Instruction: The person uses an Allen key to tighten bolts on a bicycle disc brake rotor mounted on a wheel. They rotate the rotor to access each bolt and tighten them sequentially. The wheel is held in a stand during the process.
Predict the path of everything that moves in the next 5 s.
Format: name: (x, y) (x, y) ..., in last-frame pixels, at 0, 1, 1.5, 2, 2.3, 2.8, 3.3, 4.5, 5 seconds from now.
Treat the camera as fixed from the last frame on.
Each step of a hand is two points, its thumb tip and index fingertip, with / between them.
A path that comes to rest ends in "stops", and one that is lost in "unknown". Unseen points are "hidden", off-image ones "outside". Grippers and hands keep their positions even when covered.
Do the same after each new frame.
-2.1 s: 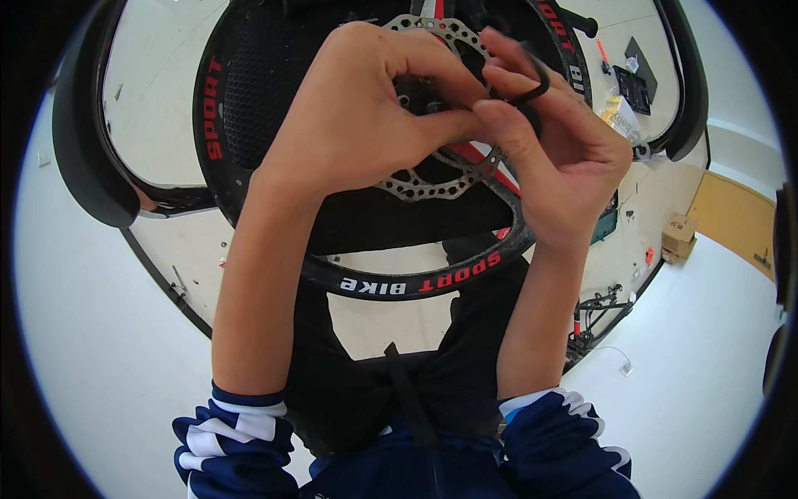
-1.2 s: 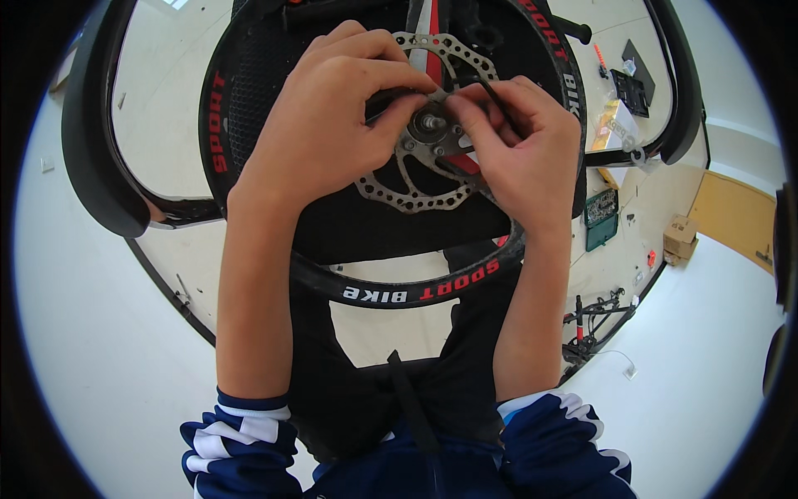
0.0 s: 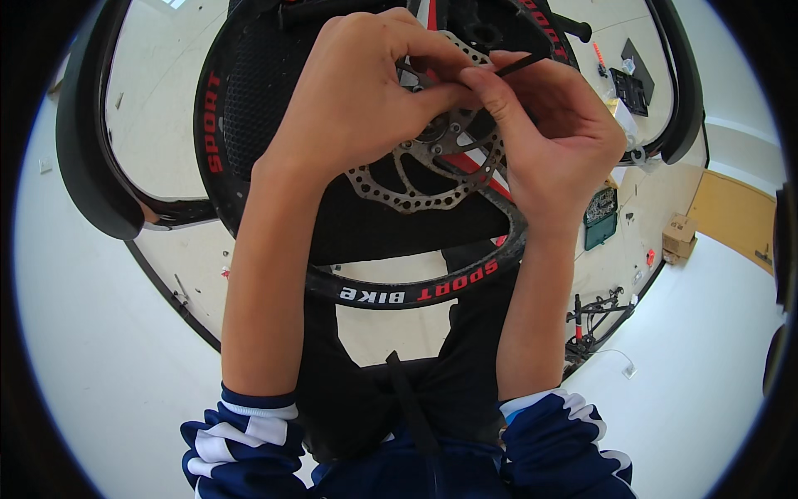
black Allen key: (505, 70) (470, 49) (446, 55) (479, 72) (479, 66) (507, 93) (531, 100) (501, 104) (525, 103)
left hand: (456, 94)/(463, 66) (461, 86)/(453, 66) (446, 110)/(441, 92) (456, 124)/(444, 112) (448, 119)/(441, 101) (441, 119)/(455, 98) (461, 126)/(458, 106) (486, 126)/(500, 111) (505, 126)/(517, 98)
right hand: (475, 80)/(493, 52) (458, 102)/(468, 85) (523, 121)/(524, 113) (500, 103)/(500, 86) (474, 108)/(480, 87) (473, 118)/(484, 93) (479, 108)/(495, 77) (462, 141)/(468, 120) (471, 140)/(473, 115)

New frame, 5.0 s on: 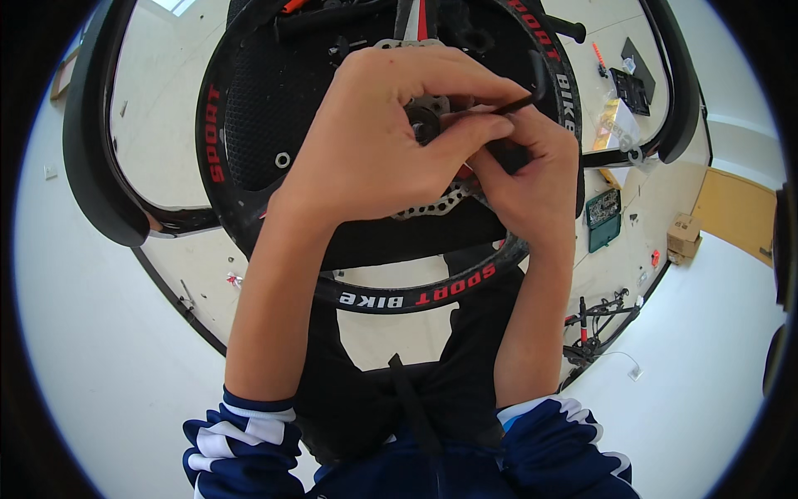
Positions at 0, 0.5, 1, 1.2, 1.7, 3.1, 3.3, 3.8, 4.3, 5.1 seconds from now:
black Allen key: (514, 106) (498, 88) (419, 66) (434, 97) (487, 130) (424, 61) (393, 64) (385, 77) (385, 83) (463, 118)
small rotor bolt: (428, 155) (428, 155) (428, 155) (428, 155) hidden (428, 154) (502, 122) (515, 115) hidden hidden
left hand: (494, 130)/(504, 102) (485, 112)/(476, 82) (442, 108)/(427, 80) (452, 133)/(432, 103) (472, 153)/(465, 122) (426, 78)/(423, 52) (412, 66)/(407, 43) (397, 105)/(394, 85) (394, 104)/(395, 84) (435, 142)/(459, 117)
right hand: (463, 145)/(465, 120) (455, 147)/(464, 121) (509, 146)/(507, 134) (518, 129)/(519, 121) (445, 158)/(450, 133) (437, 168)/(444, 148) (508, 132)/(513, 121) (519, 122)/(522, 117) (516, 122)/(518, 117) (425, 149)/(424, 138)

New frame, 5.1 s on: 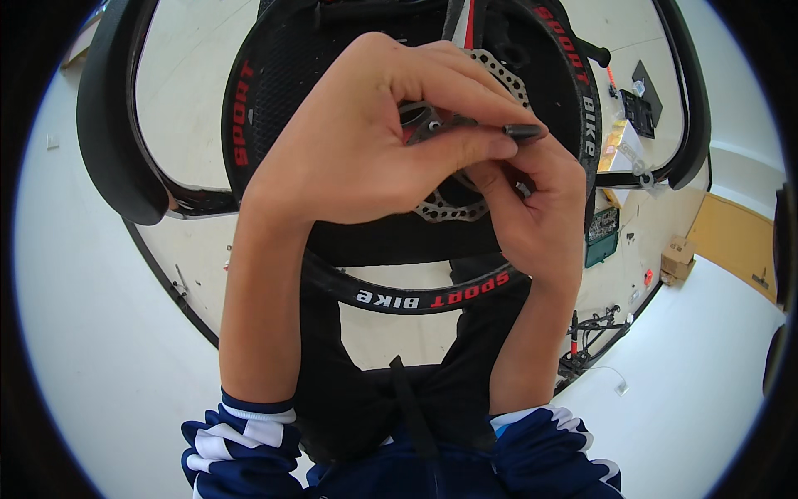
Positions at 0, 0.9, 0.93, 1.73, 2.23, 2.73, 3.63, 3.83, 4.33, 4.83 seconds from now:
black Allen key: (514, 131) (481, 71) (473, 64) (442, 53) (455, 53) (462, 58) (492, 64) (502, 75) (503, 80) (492, 67)
small rotor bolt: hidden (508, 144) (511, 147) (509, 216) (563, 100) hidden hidden hidden hidden hidden
left hand: (484, 150)/(511, 130) (486, 105)/(497, 91) (482, 98)/(492, 85) (467, 80)/(473, 67) (468, 84)/(476, 76) (462, 85)/(468, 77) (488, 94)/(497, 84) (481, 105)/(494, 81) (485, 108)/(489, 66) (466, 90)/(472, 55)
right hand: (467, 155)/(467, 144) (508, 152)/(516, 144) (514, 157)/(521, 151) (511, 216)/(518, 213) (560, 115)/(561, 104) (461, 118)/(463, 99) (456, 123)/(464, 103) (456, 127)/(466, 108) (460, 127)/(459, 108) (447, 136)/(453, 108)

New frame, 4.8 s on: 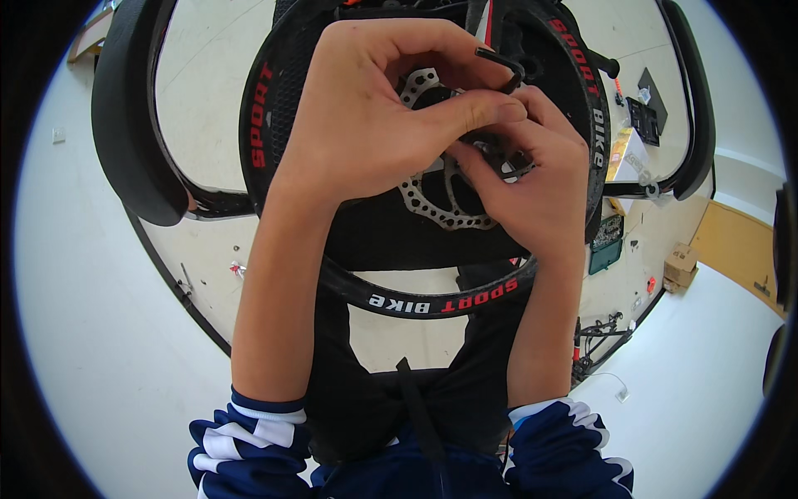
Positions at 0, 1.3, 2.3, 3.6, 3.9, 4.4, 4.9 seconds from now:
black Allen key: (511, 82) (489, 70) (546, 91) hidden (371, 57) (347, 95) (301, 66)
silver disc brake rotor: (465, 148) (465, 148) (465, 148) (465, 148) (467, 144) (478, 145) (534, 95)
left hand: (485, 104)/(492, 70) (478, 85)/(484, 53) (523, 104)/(532, 71) outside (395, 69)/(376, 87) (385, 111)/(380, 119) (384, 69)/(395, 59)
right hand: (463, 146)/(470, 119) (552, 132)/(558, 116) (493, 119)/(500, 93) (550, 160)/(551, 160) (550, 146)/(541, 156) (544, 160)/(540, 166) (598, 157)/(610, 135)

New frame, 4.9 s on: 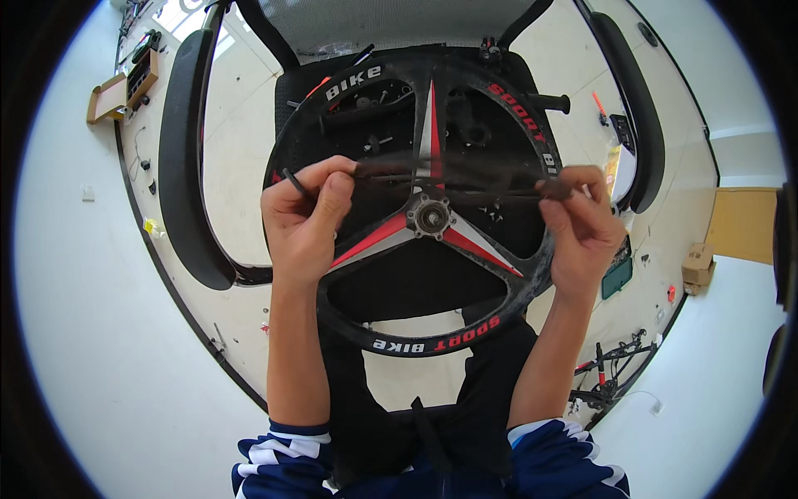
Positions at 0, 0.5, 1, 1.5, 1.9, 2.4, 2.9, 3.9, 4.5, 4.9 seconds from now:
black Allen key: (295, 183) (332, 217) (336, 207) (340, 207) (334, 225) (349, 210) (345, 203) (337, 199) stops
silver disc brake rotor: (446, 178) (431, 231) (435, 211) stops
left hand: (348, 180)/(357, 167) (380, 220)/(376, 228) (374, 216)/(364, 219) (375, 212)/(361, 227) (379, 208)/(360, 235) (383, 221)/(360, 245) (385, 214)/(356, 238) (377, 203)/(367, 213) stops
right hand: (533, 202)/(537, 181) (491, 223)/(488, 216) (486, 218)/(490, 222) (484, 206)/(484, 218) (483, 210)/(481, 223) (472, 218)/(475, 231) (469, 233)/(479, 249) (505, 197)/(503, 187) stops

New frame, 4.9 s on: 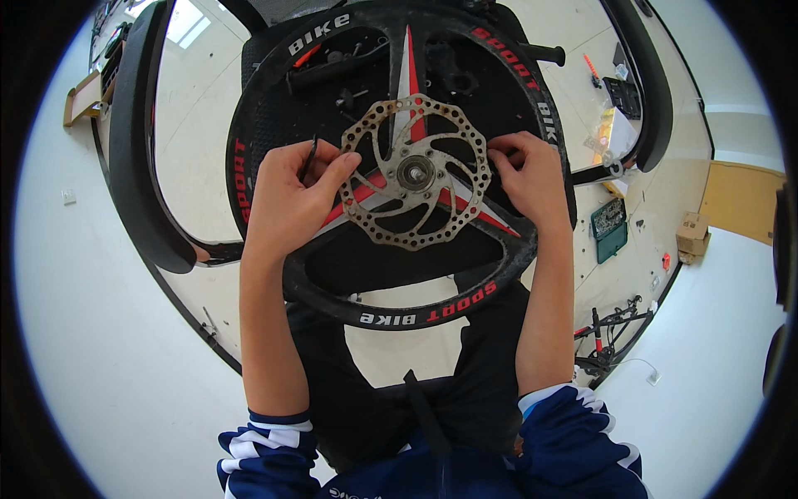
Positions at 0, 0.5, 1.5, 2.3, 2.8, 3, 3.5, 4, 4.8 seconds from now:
black Allen key: (309, 157) (309, 156) (309, 152) (306, 149) (304, 149) (304, 149) (304, 147) (311, 149) (337, 153)
left hand: (353, 157)/(344, 171) (356, 158)/(347, 169) (353, 151)/(344, 163) (351, 149)/(342, 161) (350, 147)/(342, 160) (351, 146)/(342, 159) (351, 144)/(343, 156) (352, 145)/(344, 159) (378, 140)/(358, 162)
right hand: (494, 152)/(493, 147) (488, 153)/(488, 148) (489, 153)/(488, 149) (488, 154)/(487, 149) (488, 155)/(488, 151) (487, 154)/(487, 151) (488, 155)/(487, 151) (482, 114)/(477, 115) (466, 114)/(463, 113)

